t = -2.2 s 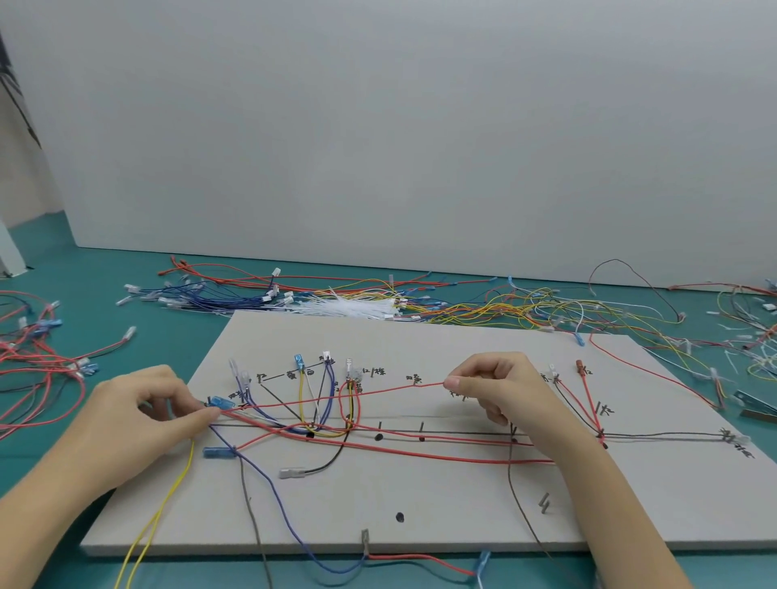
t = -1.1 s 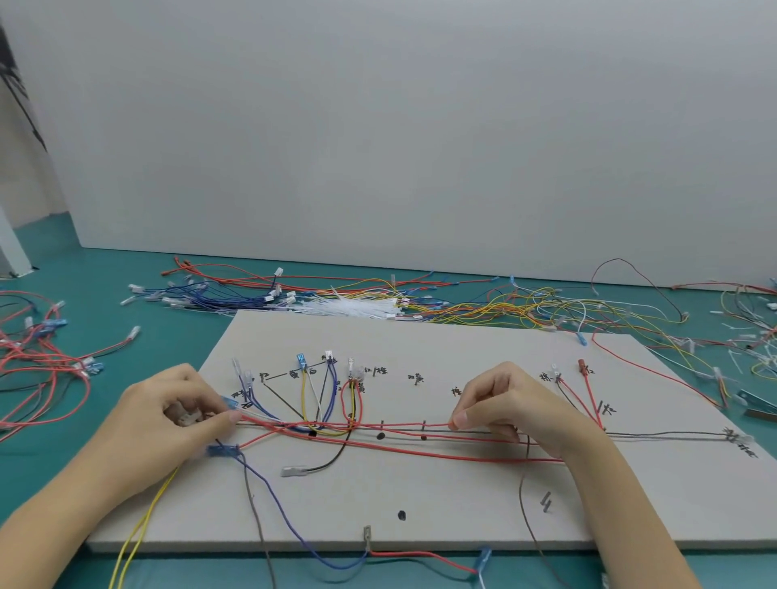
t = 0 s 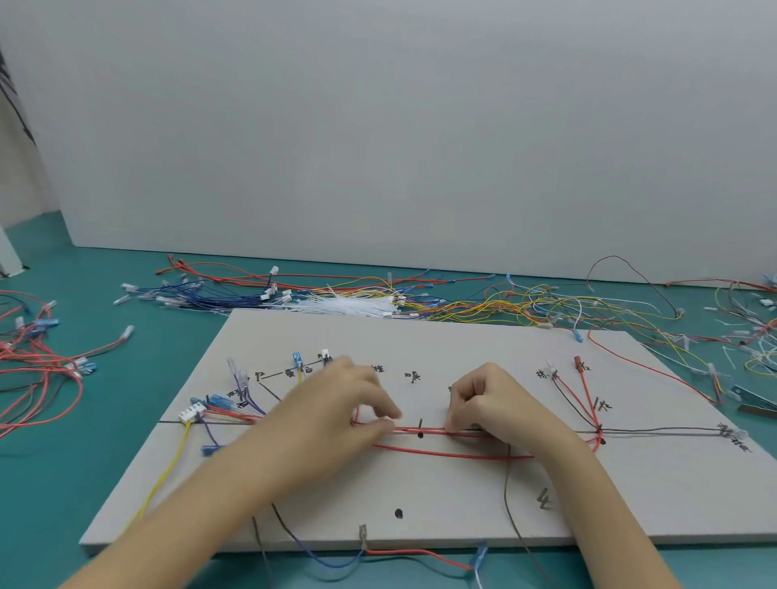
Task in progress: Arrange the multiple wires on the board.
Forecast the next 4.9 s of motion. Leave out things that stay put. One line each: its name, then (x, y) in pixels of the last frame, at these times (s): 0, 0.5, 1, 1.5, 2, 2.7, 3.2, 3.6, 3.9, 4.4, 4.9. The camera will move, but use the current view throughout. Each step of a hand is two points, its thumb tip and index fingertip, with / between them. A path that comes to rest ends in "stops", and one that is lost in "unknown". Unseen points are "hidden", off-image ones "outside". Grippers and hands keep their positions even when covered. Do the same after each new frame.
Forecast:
red and brown wire with connectors: (506, 471) (506, 471) (540, 442) (513, 427) (507, 346) (505, 353) (499, 355) (498, 349) (509, 355) (476, 364) (438, 366)
left hand: (397, 414)/(409, 409) (425, 422)/(425, 421) (430, 418)/(433, 421) (429, 417)/(436, 421) (429, 422)/(441, 423) (443, 423)/(443, 422) (442, 422)/(446, 422) (430, 422)/(445, 426) (425, 420)/(445, 420) (423, 423)/(434, 425) (425, 425)/(435, 424)
right hand: (449, 426)/(456, 431) (444, 415)/(444, 421) (479, 386)/(467, 380) (473, 365)/(458, 348) (484, 342)/(484, 365) (484, 352)/(494, 376) (476, 356)/(488, 377) (486, 350)/(477, 348) (494, 358)/(494, 368) (470, 362)/(481, 378) (432, 372)/(443, 384)

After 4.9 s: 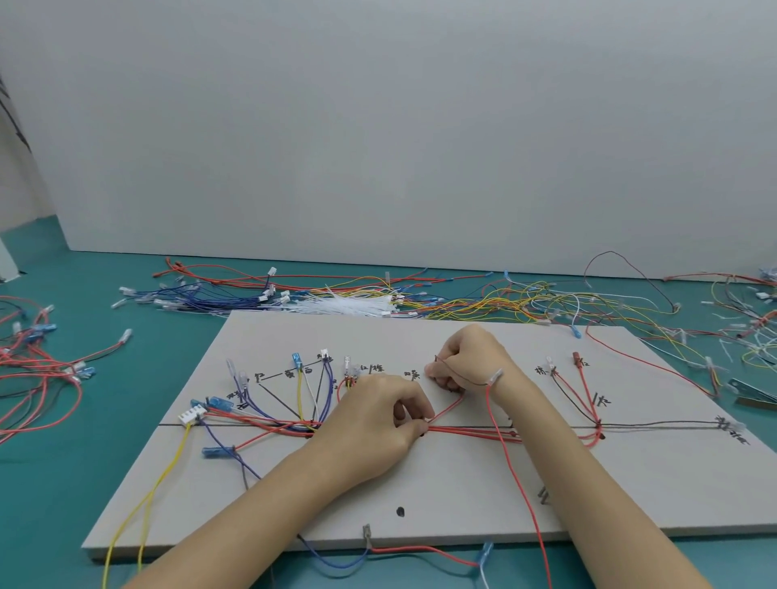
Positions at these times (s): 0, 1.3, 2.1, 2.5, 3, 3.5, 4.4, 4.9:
red and brown wire with connectors: (437, 364) (426, 387) (416, 410) (415, 410) (425, 403) (427, 397) (436, 407) (438, 417)
left hand: (426, 424)/(435, 422) (421, 380)/(422, 380) (399, 380)/(402, 386) (403, 387)/(407, 392) (421, 403)/(420, 406) (418, 399)/(417, 403) (433, 411)/(428, 415) (418, 438)/(441, 438)
right hand: (431, 371)/(443, 382) (432, 379)/(431, 383) (428, 402)/(430, 403) (431, 402)/(429, 401) (426, 386)/(427, 406) (421, 373)/(434, 398) (440, 397)/(432, 395) (443, 399)/(437, 395)

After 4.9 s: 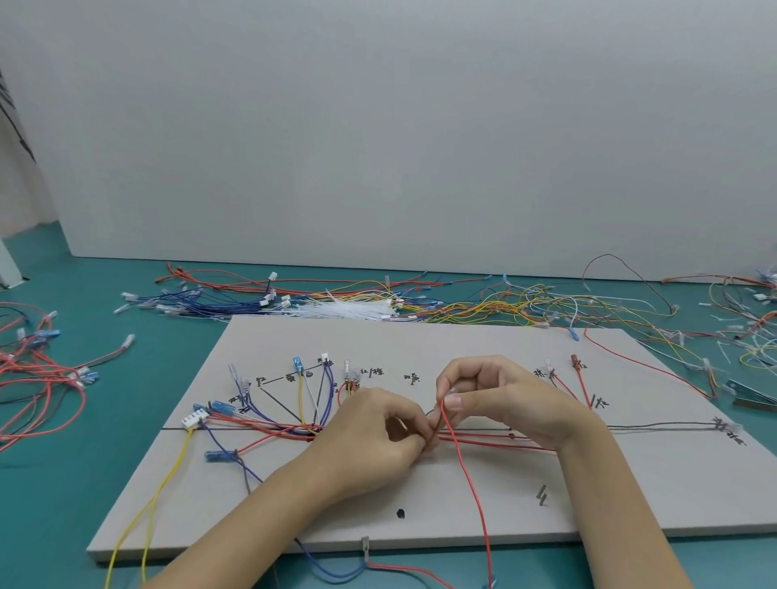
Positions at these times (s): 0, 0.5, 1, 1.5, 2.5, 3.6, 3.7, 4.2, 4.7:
left hand: (418, 440)/(441, 440) (425, 440)/(454, 440) (442, 430)/(437, 413) (440, 416)/(418, 420) (445, 414)/(412, 424) (375, 344)/(375, 367) (378, 349)/(377, 370) (436, 424)/(433, 412) (436, 420)/(419, 424)
right hand: (442, 401)/(437, 398) (453, 404)/(447, 401) (448, 422)/(443, 417) (426, 394)/(424, 391) (441, 365)/(439, 365) (434, 369)/(435, 370) (436, 369)/(438, 369) (446, 364)/(447, 362) (447, 348)/(445, 350)

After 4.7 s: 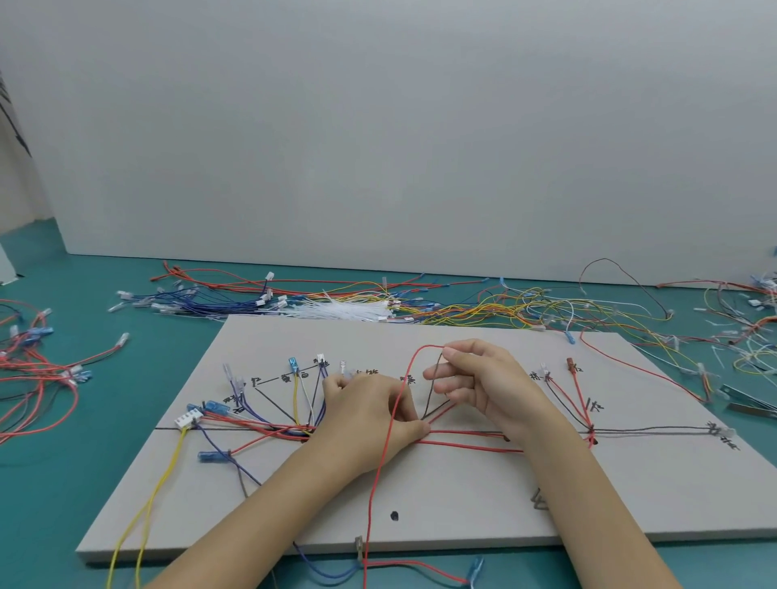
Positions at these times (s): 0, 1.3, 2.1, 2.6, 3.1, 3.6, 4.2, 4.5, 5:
left hand: (430, 422)/(413, 426) (347, 328)/(342, 348) (325, 330)/(315, 352) (362, 382)/(351, 394) (381, 409)/(377, 412) (389, 414)/(378, 418) (392, 392)/(403, 399) (401, 401)/(405, 406) (416, 413)/(421, 413)
right hand: (442, 350)/(440, 352) (385, 355)/(389, 354) (375, 362)/(372, 365) (366, 363)/(365, 365) (373, 349)/(379, 363) (381, 398)/(382, 406) (393, 408)/(403, 427) (411, 417)/(409, 429) (455, 441)/(469, 462)

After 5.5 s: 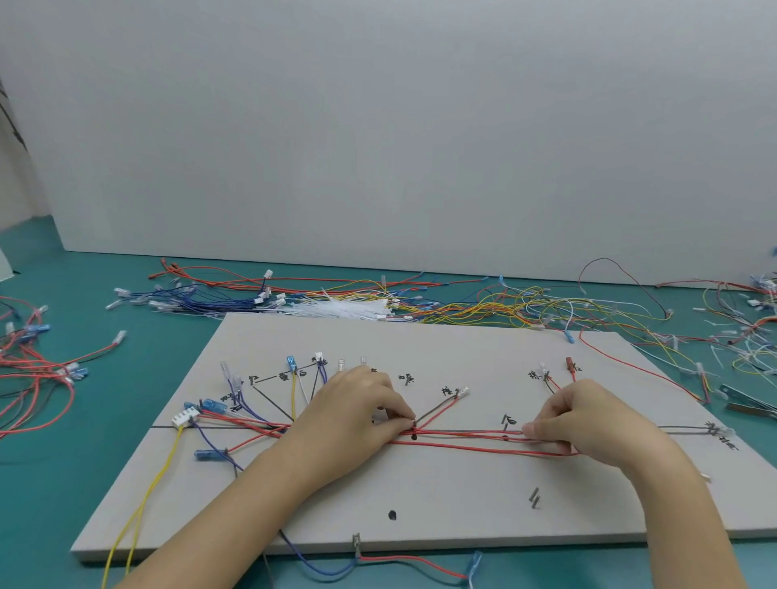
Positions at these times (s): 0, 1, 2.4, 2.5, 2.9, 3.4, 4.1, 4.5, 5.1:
left hand: (416, 414)/(422, 416) (414, 416)/(419, 419) (412, 416)/(419, 419) (411, 416)/(418, 419) (412, 417)/(419, 420) (399, 417)/(433, 429) (419, 428)/(432, 431) stops
right hand: (517, 431)/(537, 446) (533, 395)/(553, 410) (583, 401)/(600, 371) (584, 400)/(604, 373) (622, 394)/(617, 377) (613, 415)/(600, 402) (578, 396)/(576, 387) (568, 389)/(567, 389) (575, 386)/(576, 392)

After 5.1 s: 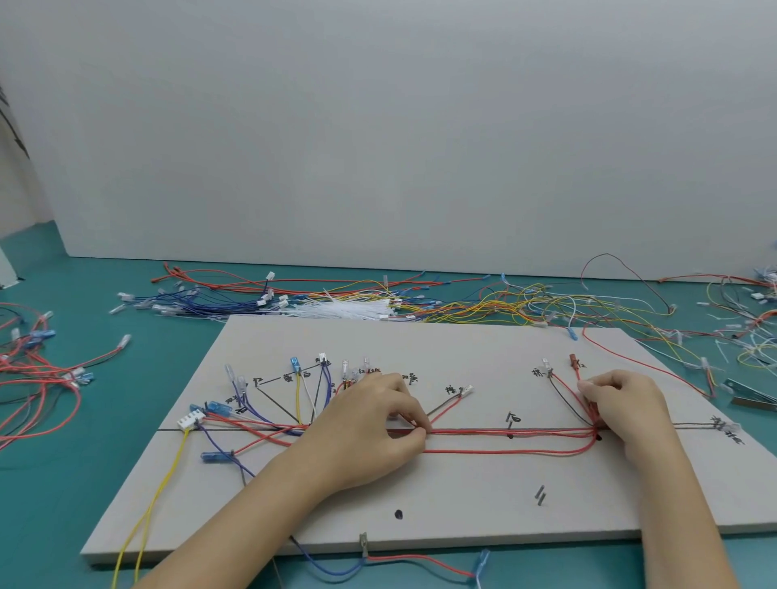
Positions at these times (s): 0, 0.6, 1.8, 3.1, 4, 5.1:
left hand: (424, 425)/(436, 428) (424, 423)/(435, 428) (426, 425)/(435, 428) (421, 425)/(436, 426) (389, 388)/(409, 387) (425, 418)/(423, 424)
right hand: (579, 382)/(580, 389) (585, 385)/(582, 392) (579, 378)/(582, 383) (594, 383)/(591, 390) (590, 384)/(579, 393) (597, 392)/(587, 395)

